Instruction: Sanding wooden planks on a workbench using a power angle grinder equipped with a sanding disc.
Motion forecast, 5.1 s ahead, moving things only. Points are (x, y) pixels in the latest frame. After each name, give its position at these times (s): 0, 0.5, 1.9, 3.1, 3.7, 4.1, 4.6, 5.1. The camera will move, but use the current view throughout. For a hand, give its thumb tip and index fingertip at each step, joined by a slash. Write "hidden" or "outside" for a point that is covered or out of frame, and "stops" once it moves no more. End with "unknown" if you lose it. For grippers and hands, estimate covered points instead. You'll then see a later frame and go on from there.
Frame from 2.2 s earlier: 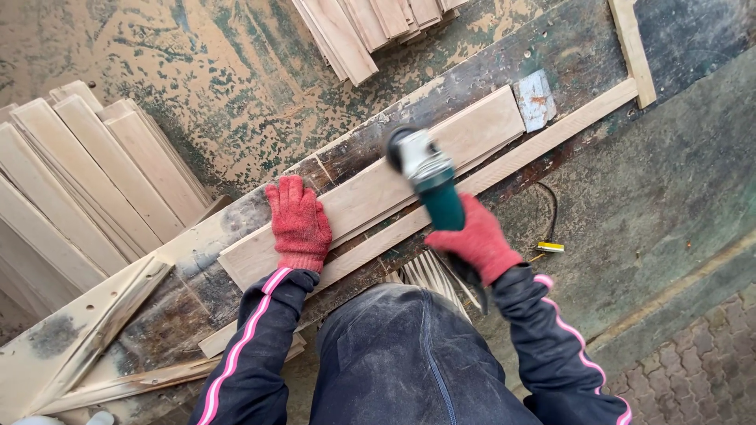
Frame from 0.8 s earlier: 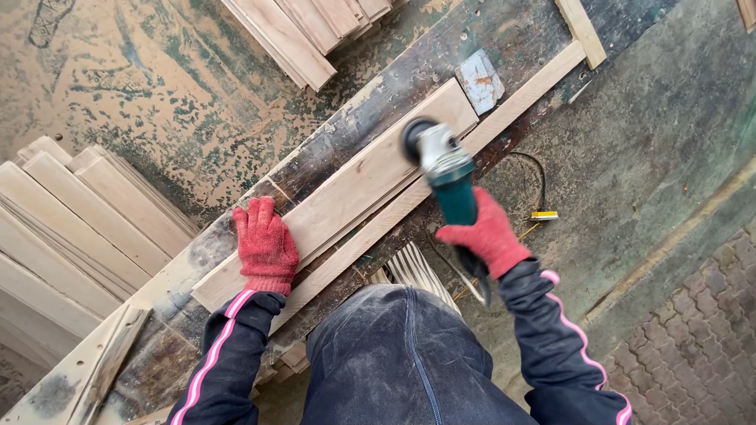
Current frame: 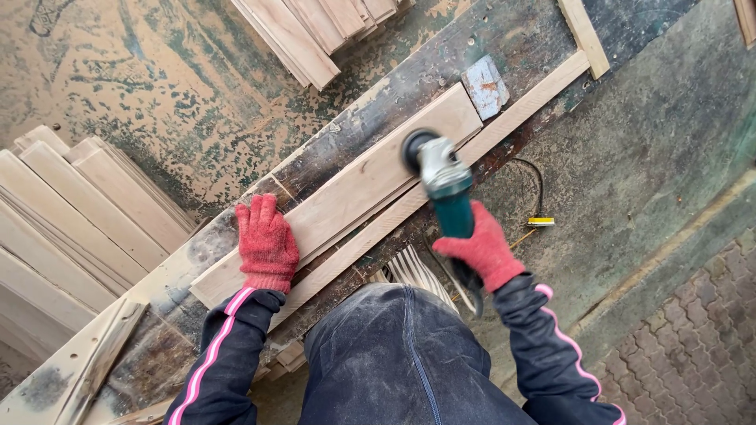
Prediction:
teal and silver angle grinder: (446, 185) (467, 157) (373, 212) (445, 171) (401, 204) (403, 204) (375, 241) (396, 198)
right hand: (423, 247)/(448, 211) (439, 218)/(464, 187) (375, 267)/(393, 220) (423, 232)/(447, 194) (394, 265)/(416, 218) (382, 268)/(408, 226) (367, 299)/(389, 249) (375, 263)/(401, 221)

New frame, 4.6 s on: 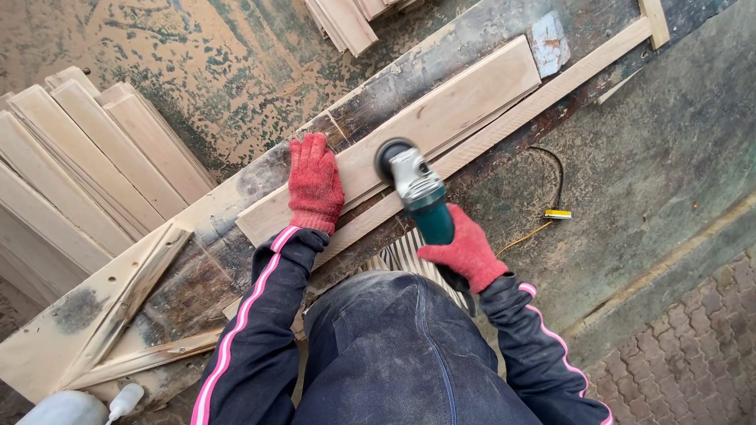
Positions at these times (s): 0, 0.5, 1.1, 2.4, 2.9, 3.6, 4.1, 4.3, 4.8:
teal and silver angle grinder: (423, 197) (452, 154) (529, 111) (524, 114) (504, 140) (564, 167) (463, 179) (463, 171) (396, 221)
left hand: (335, 163)/(330, 152) (335, 164)/(330, 153) (340, 163)/(336, 152) (339, 160)/(335, 152) (352, 158)/(344, 150) (289, 196)/(276, 190) (295, 193)/(283, 187) stops
right hand: (413, 252)/(434, 209) (427, 216)/(451, 180) (497, 174)/(521, 145) (486, 174)/(514, 148) (504, 197)/(517, 159) (554, 220)/(545, 176) (444, 225)/(462, 190) (439, 221)/(460, 186) (399, 265)/(413, 223)

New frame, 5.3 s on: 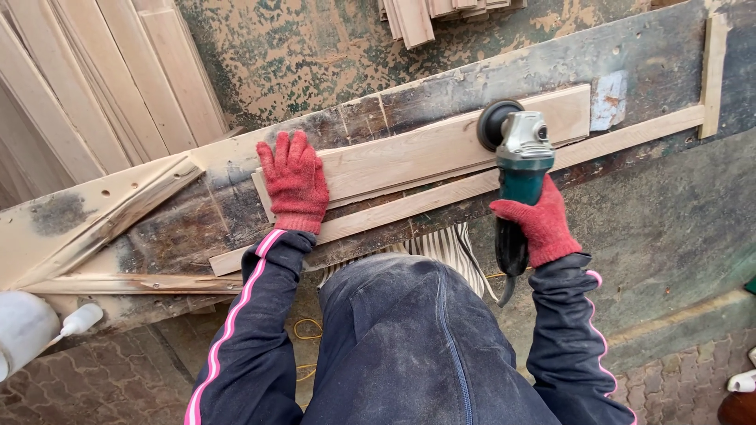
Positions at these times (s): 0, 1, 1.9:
teal and silver angle grinder: (522, 164) (512, 155) (543, 156)
right hand: (478, 209)/(508, 177) (485, 202)/(506, 166) (516, 201)/(536, 166)

